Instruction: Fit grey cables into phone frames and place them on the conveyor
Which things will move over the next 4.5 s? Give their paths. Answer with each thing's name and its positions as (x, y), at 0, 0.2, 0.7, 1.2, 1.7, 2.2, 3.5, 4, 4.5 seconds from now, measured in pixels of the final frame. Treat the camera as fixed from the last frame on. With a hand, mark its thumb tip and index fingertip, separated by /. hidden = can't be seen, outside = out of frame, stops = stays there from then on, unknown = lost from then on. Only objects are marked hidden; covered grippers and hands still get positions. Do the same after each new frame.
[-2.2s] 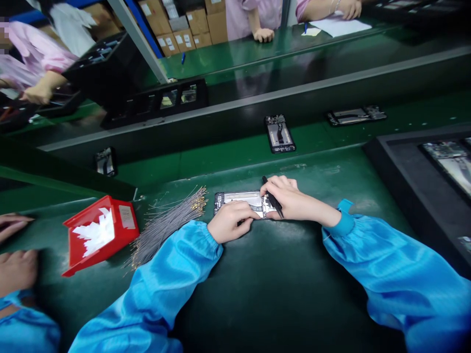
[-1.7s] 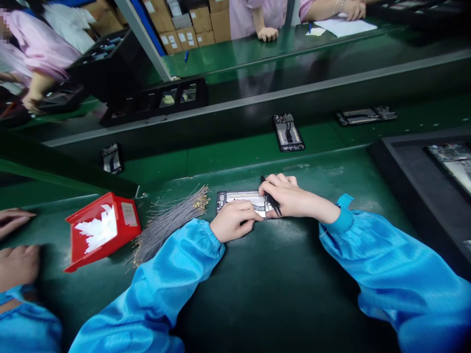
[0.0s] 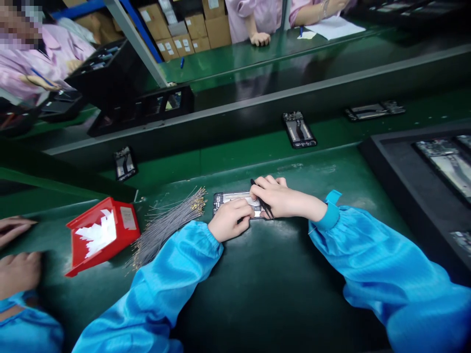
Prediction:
black phone frame: (245, 205) (246, 206) (245, 201) (258, 139) stops
black phone frame: (299, 129) (299, 129) (299, 129) (308, 125) (303, 142) (266, 192) (264, 199) (264, 199) (276, 197)
black tweezers: (263, 200) (262, 200) (260, 198) (310, 142) (303, 163) (251, 216) (263, 195) (263, 195) (257, 208)
thin grey cable: hidden hidden hidden hidden hidden (231, 206) (241, 204) stops
left hand: (248, 216)/(253, 221) (247, 218)/(253, 222) (246, 214)/(251, 216) (244, 212)/(250, 213) (218, 236)/(219, 236) (229, 212)/(229, 215) (241, 208)/(241, 212) stops
right hand: (259, 211)/(256, 201) (261, 211)/(256, 201) (256, 205)/(252, 191) (300, 140)/(313, 131) (295, 160)/(302, 155) (245, 218)/(245, 212) (250, 200)/(249, 201) (250, 200)/(250, 201) (246, 209)/(247, 211)

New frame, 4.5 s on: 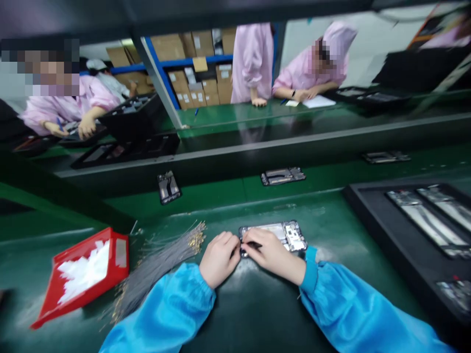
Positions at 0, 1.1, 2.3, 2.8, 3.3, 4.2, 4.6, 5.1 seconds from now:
black phone frame: (273, 238) (236, 241) (237, 239) (236, 239) (238, 240) (236, 238) stops
black tweezers: (254, 246) (284, 243) (285, 246) (282, 261) (269, 240) (265, 238) (262, 237) (263, 235)
left hand: (237, 247)/(237, 252) (245, 261)/(242, 265) (250, 256)/(248, 260) (250, 256)/(248, 260) (250, 250)/(251, 252) (249, 259)/(259, 259) (249, 260)/(257, 259) (243, 256)/(253, 257)
right hand: (243, 247)/(244, 249) (278, 244)/(272, 241) (271, 253)/(270, 252) (269, 262)/(267, 265) (265, 248)/(258, 238) (265, 252)/(256, 239) (263, 251)/(254, 238) (261, 252)/(255, 237)

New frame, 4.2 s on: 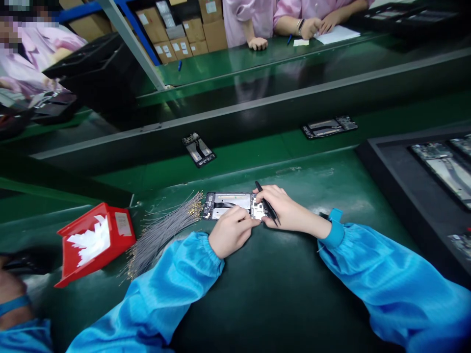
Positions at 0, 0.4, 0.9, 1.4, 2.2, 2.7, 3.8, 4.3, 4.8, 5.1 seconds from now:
black phone frame: (234, 206) (234, 205) (231, 206) (230, 207) (228, 206) (227, 207) (225, 209) (222, 209) (225, 207) (236, 199)
black tweezers: (267, 204) (264, 203) (264, 201) (261, 202) (255, 200) (253, 202) (251, 203) (251, 203) (243, 204) (246, 199)
left hand: (251, 223)/(261, 223) (250, 225)/(259, 223) (244, 221)/(255, 222) (244, 222)/(253, 223) (243, 222)/(250, 225) (242, 219)/(248, 221) (240, 223)/(244, 228) (243, 226)/(244, 230) (237, 220)/(241, 221) (234, 216)/(240, 214)
right hand: (267, 216)/(257, 205) (265, 216)/(255, 204) (263, 216)/(256, 203) (262, 215)/(254, 203) (253, 217)/(250, 200) (249, 218)/(248, 204) (250, 216)/(247, 206) (250, 216)/(247, 206) (235, 215)/(234, 204) (245, 211)/(238, 198)

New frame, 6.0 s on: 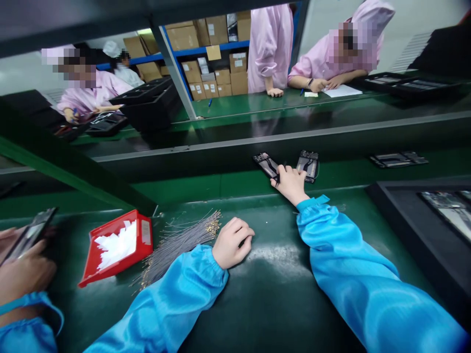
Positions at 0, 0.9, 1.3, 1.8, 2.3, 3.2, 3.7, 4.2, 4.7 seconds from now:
black phone frame: (270, 168) (276, 231) (272, 230) (271, 228) (269, 228) (271, 229) (274, 231) (261, 229) (264, 227)
black tweezers: (278, 178) (262, 245) (264, 221) (265, 222) (268, 224) (262, 233) (314, 215) (310, 234) (307, 235)
thin grey cable: hidden (248, 233) (243, 230) (244, 230) (245, 230) (245, 231) (244, 234) (260, 242) (259, 240)
left hand: (249, 236)/(255, 237) (245, 230)/(245, 232) (241, 231)/(243, 233) (244, 232)/(244, 235) (244, 231)/(242, 237) (244, 233)/(242, 238) (241, 237)/(242, 239) (263, 250)/(260, 252) (269, 247)/(267, 249)
right hand: (272, 180)/(278, 173) (256, 243)/(254, 238) (256, 224)/(253, 228) (258, 227)/(255, 225) (256, 226)/(255, 226) (253, 235)/(251, 236) (302, 216)/(302, 218) (295, 237)/(295, 238) (294, 238)/(295, 241)

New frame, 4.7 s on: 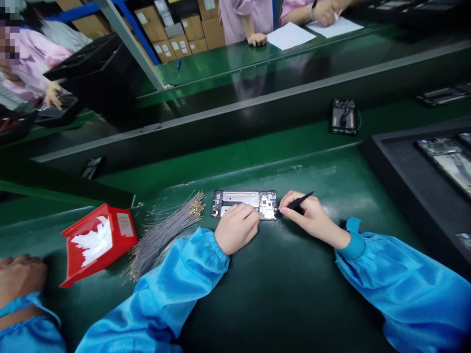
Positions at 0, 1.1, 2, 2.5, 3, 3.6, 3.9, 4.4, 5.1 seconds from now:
black tweezers: (295, 203) (298, 213) (283, 213) (280, 208) (280, 206) (273, 203) (274, 202) (271, 201) (267, 201)
left hand: (258, 219)/(257, 222) (260, 220)/(257, 222) (257, 214)/(261, 213) (258, 214)/(264, 212) (257, 223)/(270, 222) (256, 224)/(267, 221) (250, 221)/(261, 222) (252, 220)/(262, 220) (248, 219)/(258, 221)
right hand: (282, 208)/(283, 211) (282, 218)/(281, 219) (274, 218)/(265, 209) (275, 215)/(265, 207) (276, 214)/(265, 204) (273, 213)/(262, 202) (274, 213)/(263, 201) (271, 213)/(262, 200) (261, 215)/(259, 200)

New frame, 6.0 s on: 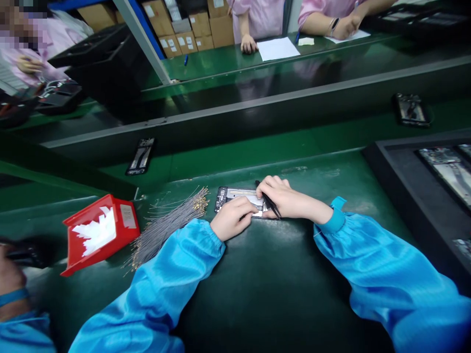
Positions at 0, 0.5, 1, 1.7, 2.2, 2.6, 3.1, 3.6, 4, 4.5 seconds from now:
black phone frame: (247, 203) (243, 202) (244, 204) (266, 160) (307, 124) stops
black phone frame: (141, 156) (141, 156) (141, 156) (141, 156) (161, 152) (224, 159) (248, 180) (272, 195) (270, 193) (269, 192)
black tweezers: (269, 200) (264, 203) (261, 205) (283, 171) (283, 167) (285, 168) (260, 195) (256, 210) (256, 197) (256, 190)
left hand: (251, 212)/(259, 214) (250, 212)/(256, 215) (248, 217)/(254, 222) (232, 198)/(236, 197) (172, 159)/(156, 160) (220, 176)/(208, 160) (203, 193)/(198, 191) (227, 196)/(229, 198) (233, 200)/(237, 201) (237, 202)/(236, 203)
right hand: (262, 213)/(261, 199) (260, 212)/(257, 202) (261, 214)/(256, 202) (278, 177)/(276, 166) (281, 168)/(279, 162) (279, 168)/(278, 162) (252, 197)/(249, 192) (250, 212)/(251, 206) (249, 199)/(243, 197) (249, 196)/(244, 195)

